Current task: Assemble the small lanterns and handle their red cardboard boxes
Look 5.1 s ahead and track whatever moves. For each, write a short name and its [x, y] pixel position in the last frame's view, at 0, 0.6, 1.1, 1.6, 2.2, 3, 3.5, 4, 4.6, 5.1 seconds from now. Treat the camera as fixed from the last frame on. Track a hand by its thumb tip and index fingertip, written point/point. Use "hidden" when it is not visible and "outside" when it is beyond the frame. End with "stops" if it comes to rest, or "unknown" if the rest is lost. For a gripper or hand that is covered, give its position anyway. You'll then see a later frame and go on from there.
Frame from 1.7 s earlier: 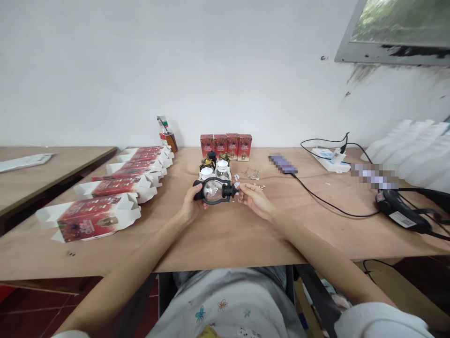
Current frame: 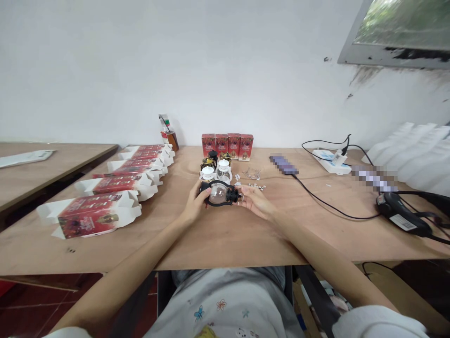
small black lantern: [219, 193] [218, 193] [216, 193] [216, 194] [219, 200] [221, 200] [223, 202] [224, 203] [216, 210] [218, 207]
thin wire lantern handle: [242, 195] [241, 194] [240, 195] [240, 197] [238, 195] [266, 172] [259, 177] hidden hidden hidden
small white battery cover: hidden hidden hidden hidden [201, 202] hidden hidden [208, 203] [220, 215] [222, 210]
left hand: [212, 189]/[210, 189] [211, 188]/[209, 188] [208, 189]/[208, 187] [209, 191]/[207, 190] [213, 203]/[207, 194] [215, 203]/[211, 194] [217, 204]/[213, 195] [221, 209]/[215, 196] [225, 219]/[225, 205] [226, 215]/[224, 202]
right hand: [241, 189]/[234, 190] [242, 192]/[234, 187] [242, 194]/[234, 188] [241, 190]/[233, 189] [239, 191]/[229, 189] [267, 169]/[266, 172] [259, 175]/[260, 175] [262, 176]/[259, 176] [233, 206]/[232, 196] [223, 215]/[223, 210]

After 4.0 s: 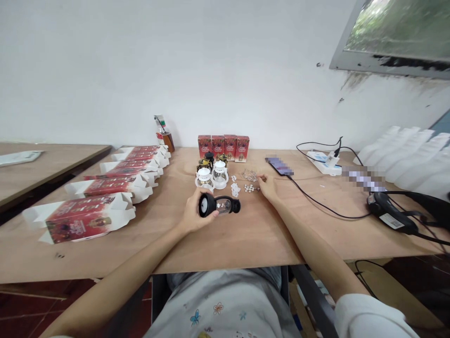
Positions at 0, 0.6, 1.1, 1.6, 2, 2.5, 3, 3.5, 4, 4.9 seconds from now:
small black lantern: [220, 205] [212, 212] [215, 208] [215, 208] [211, 204] stops
small white battery cover: [204, 205] [216, 216] [218, 211] [219, 210] [240, 182] [233, 178] stops
left hand: [217, 211]/[211, 197] [221, 220]/[222, 207] [222, 216]/[220, 204] [221, 215]/[220, 204] [217, 209]/[215, 196] stops
right hand: [258, 178]/[255, 177] [230, 207]/[228, 197] [219, 216]/[219, 212] [223, 208]/[222, 209] [243, 182]/[242, 184] [238, 175]/[239, 176] [237, 174]/[235, 171] [218, 206]/[216, 202] [220, 207]/[215, 208] [219, 211]/[214, 205]

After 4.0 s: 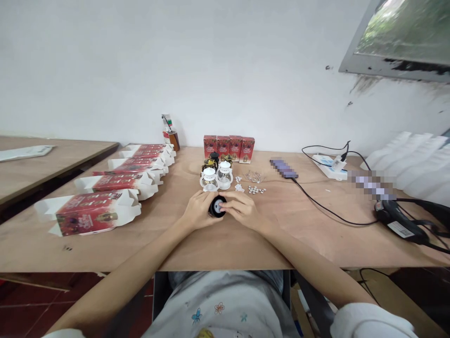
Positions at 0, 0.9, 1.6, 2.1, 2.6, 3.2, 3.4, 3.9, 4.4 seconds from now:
right hand: [224, 207]/[219, 208] [224, 211]/[219, 205] [224, 212]/[219, 207] [224, 214]/[219, 208] [224, 212]/[220, 208] [223, 214]/[218, 210] [222, 215]/[218, 211] [222, 213]/[219, 209] [241, 189]/[241, 192]

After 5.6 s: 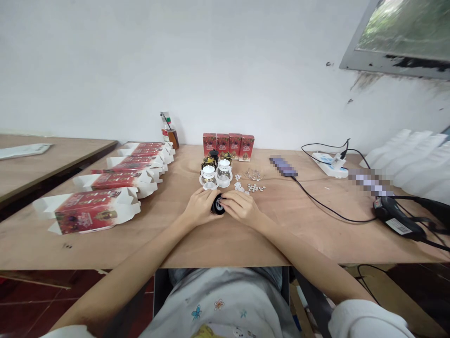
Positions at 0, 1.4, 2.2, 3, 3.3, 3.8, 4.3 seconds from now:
small black lantern: [216, 204] [216, 203] [216, 201] [208, 196] [209, 198] [215, 198] [215, 200]
bunch of silver button batteries: [219, 205] [219, 204] [219, 201] [227, 213] [231, 210] [272, 185] [267, 181]
left hand: [223, 209]/[219, 200] [224, 208]/[221, 198] [221, 206]/[219, 195] [220, 200]/[229, 195] [219, 201]/[224, 190] [219, 204]/[221, 190] [220, 207]/[222, 193]
right hand: [224, 204]/[221, 205] [223, 208]/[218, 206] [232, 194]/[231, 195] [223, 209]/[219, 207] [224, 207]/[224, 207] [273, 174]/[271, 175] [268, 176]/[267, 174]

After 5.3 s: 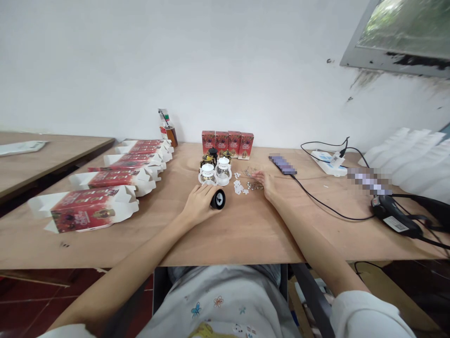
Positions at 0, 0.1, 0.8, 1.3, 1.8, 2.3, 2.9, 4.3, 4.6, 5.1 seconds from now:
right hand: [259, 172]/[255, 175] [253, 174]/[252, 177] [242, 185]/[248, 179] [241, 183]/[254, 175] [245, 181]/[251, 178] [247, 181]/[247, 180] [245, 179]/[246, 183] [249, 181]/[254, 179] [252, 182]/[254, 179] [250, 181]/[251, 181]

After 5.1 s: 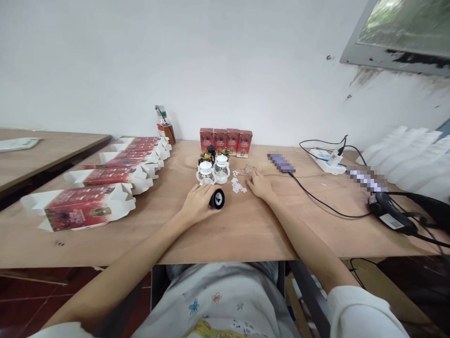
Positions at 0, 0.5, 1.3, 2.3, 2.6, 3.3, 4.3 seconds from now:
small black lantern: [214, 198] [214, 198] [209, 201] [209, 203] [209, 203] [211, 203] [225, 185]
left hand: [219, 205]/[221, 192] [219, 205]/[221, 192] [218, 208]/[221, 195] [220, 211]/[223, 197] [220, 211]/[223, 198] [222, 205]/[229, 197] [225, 196]/[235, 190]
right hand: [249, 179]/[249, 179] [248, 180]/[249, 179] [260, 168]/[258, 176] [249, 173]/[249, 179] [246, 182]/[247, 171] [243, 178]/[244, 166] [249, 173]/[246, 165]

